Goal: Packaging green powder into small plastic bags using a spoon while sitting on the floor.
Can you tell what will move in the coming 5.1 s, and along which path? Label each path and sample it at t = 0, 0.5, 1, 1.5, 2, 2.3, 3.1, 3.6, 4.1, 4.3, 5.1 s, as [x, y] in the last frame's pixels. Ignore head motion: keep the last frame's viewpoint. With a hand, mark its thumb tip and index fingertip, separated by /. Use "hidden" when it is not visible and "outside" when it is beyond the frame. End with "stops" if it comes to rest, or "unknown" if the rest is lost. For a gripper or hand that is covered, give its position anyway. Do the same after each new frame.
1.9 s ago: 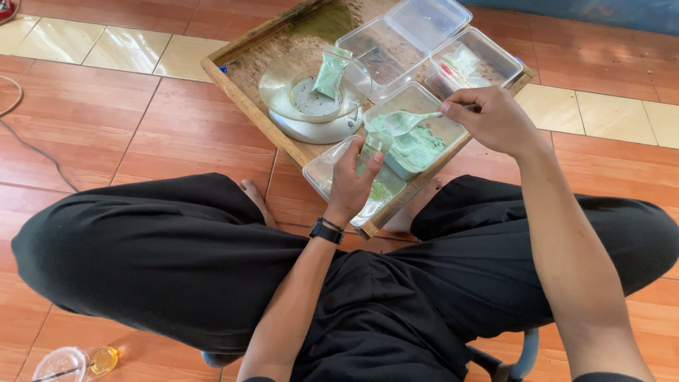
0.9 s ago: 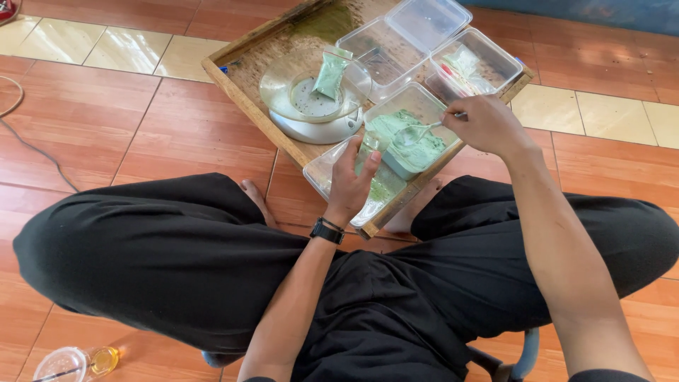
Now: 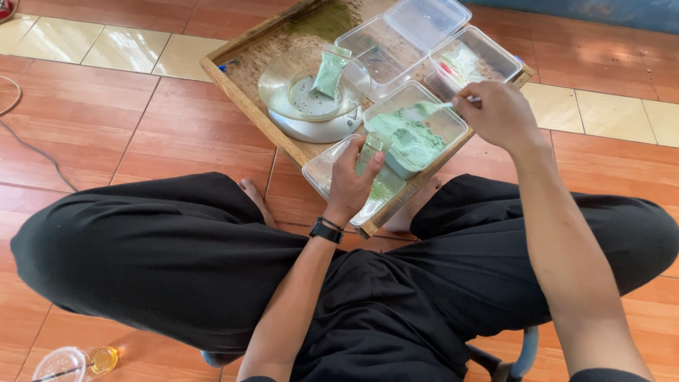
white plastic spoon: [434, 108] [430, 121] [430, 125] [435, 129] [435, 117] [427, 121] [417, 116] [435, 131] [420, 123] [415, 116] [409, 119]
right hand: [459, 105]/[462, 102] [459, 112]/[458, 116] [454, 117]/[455, 122] [459, 121]/[459, 125] [456, 112]/[460, 113] [445, 113]/[448, 117] [440, 110]/[441, 114] [451, 126]/[455, 132] [431, 124]/[437, 126] [432, 117]/[437, 120] [421, 117]/[425, 120]

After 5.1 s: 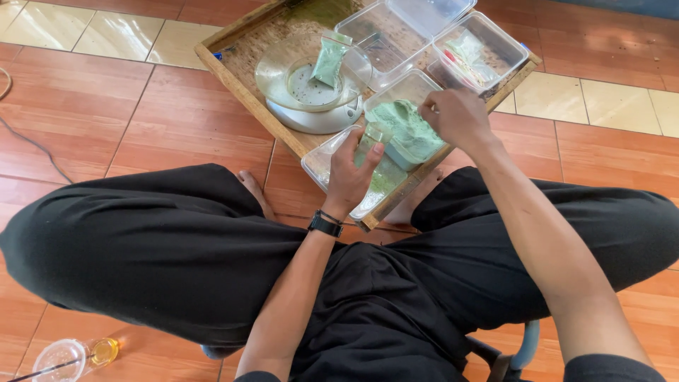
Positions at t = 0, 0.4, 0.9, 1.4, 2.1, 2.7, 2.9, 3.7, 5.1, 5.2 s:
white plastic spoon: [413, 110] [431, 102] [432, 103] [442, 107] [430, 121] [454, 114] [442, 126] [430, 113] [445, 124] [441, 126]
right hand: [425, 109]/[429, 112] [446, 103]/[447, 107] [444, 108]/[450, 114] [457, 110]/[463, 113] [450, 116]/[454, 117] [473, 113]/[477, 117] [460, 120]/[466, 123] [454, 108]/[453, 112] [466, 119]/[467, 120] [461, 120]/[462, 122]

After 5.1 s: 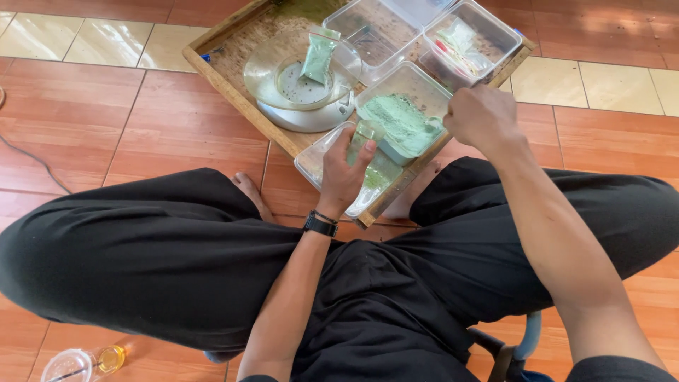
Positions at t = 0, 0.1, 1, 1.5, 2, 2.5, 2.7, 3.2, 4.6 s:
white plastic spoon: [436, 123] [433, 125] [437, 128] [430, 122] [429, 120] [432, 112] [423, 105] [422, 98] [402, 112]
right hand: [456, 118]/[458, 119] [452, 119]/[453, 121] [460, 120]/[465, 125] [449, 114]/[452, 117] [447, 112]/[454, 118] [449, 107]/[455, 113] [445, 99]/[444, 102] [441, 95]/[443, 97] [436, 103]/[434, 108]

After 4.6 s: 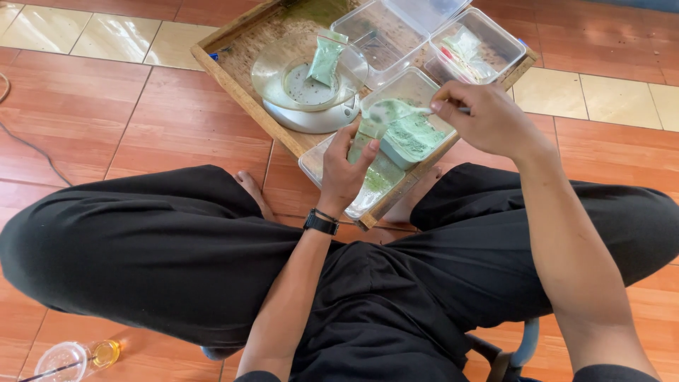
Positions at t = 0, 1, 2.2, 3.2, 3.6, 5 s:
white plastic spoon: [407, 111] [437, 104] [445, 101] [416, 97] [438, 92] [409, 111]
left hand: [379, 138]/[370, 126] [345, 130]/[366, 125] [372, 134]/[372, 123] [373, 143]/[373, 128] stops
right hand: [442, 104]/[439, 108] [462, 101]/[462, 107] [466, 98]/[469, 102] [446, 95]/[443, 103] [464, 92]/[466, 99] [441, 105]/[437, 109]

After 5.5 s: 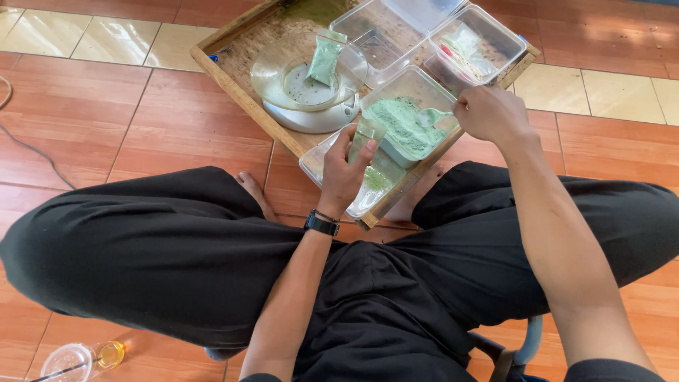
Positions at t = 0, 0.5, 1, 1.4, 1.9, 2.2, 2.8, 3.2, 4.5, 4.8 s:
white plastic spoon: [439, 116] [441, 113] [418, 109] [406, 115] [443, 103] [435, 109] [423, 96] [408, 110] [425, 94] [407, 109]
right hand: [462, 109]/[464, 114] [465, 107]/[463, 111] [450, 102]/[443, 110] [436, 105]/[432, 113] [462, 101]/[466, 103] [456, 104]/[458, 108] [457, 90]/[452, 102] [442, 102]/[437, 108] [455, 87]/[455, 99] [439, 104]/[439, 107]

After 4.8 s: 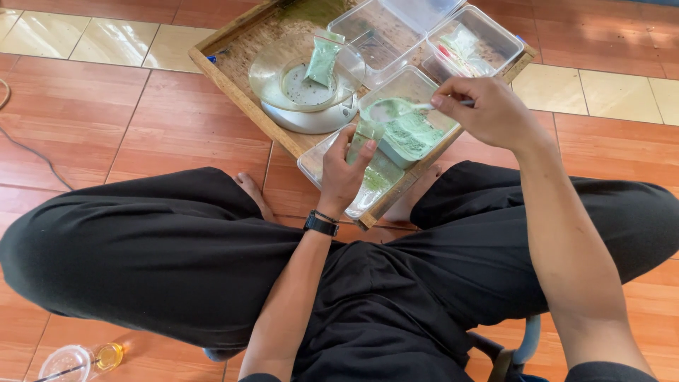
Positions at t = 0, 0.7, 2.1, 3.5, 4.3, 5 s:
white plastic spoon: [406, 108] [433, 110] [432, 100] [404, 110] [435, 109] [430, 96]
right hand: [438, 103]/[438, 106] [451, 104]/[454, 109] [446, 102]/[451, 103] [438, 108]/[432, 108] [452, 109]/[453, 109] [463, 95]/[458, 98]

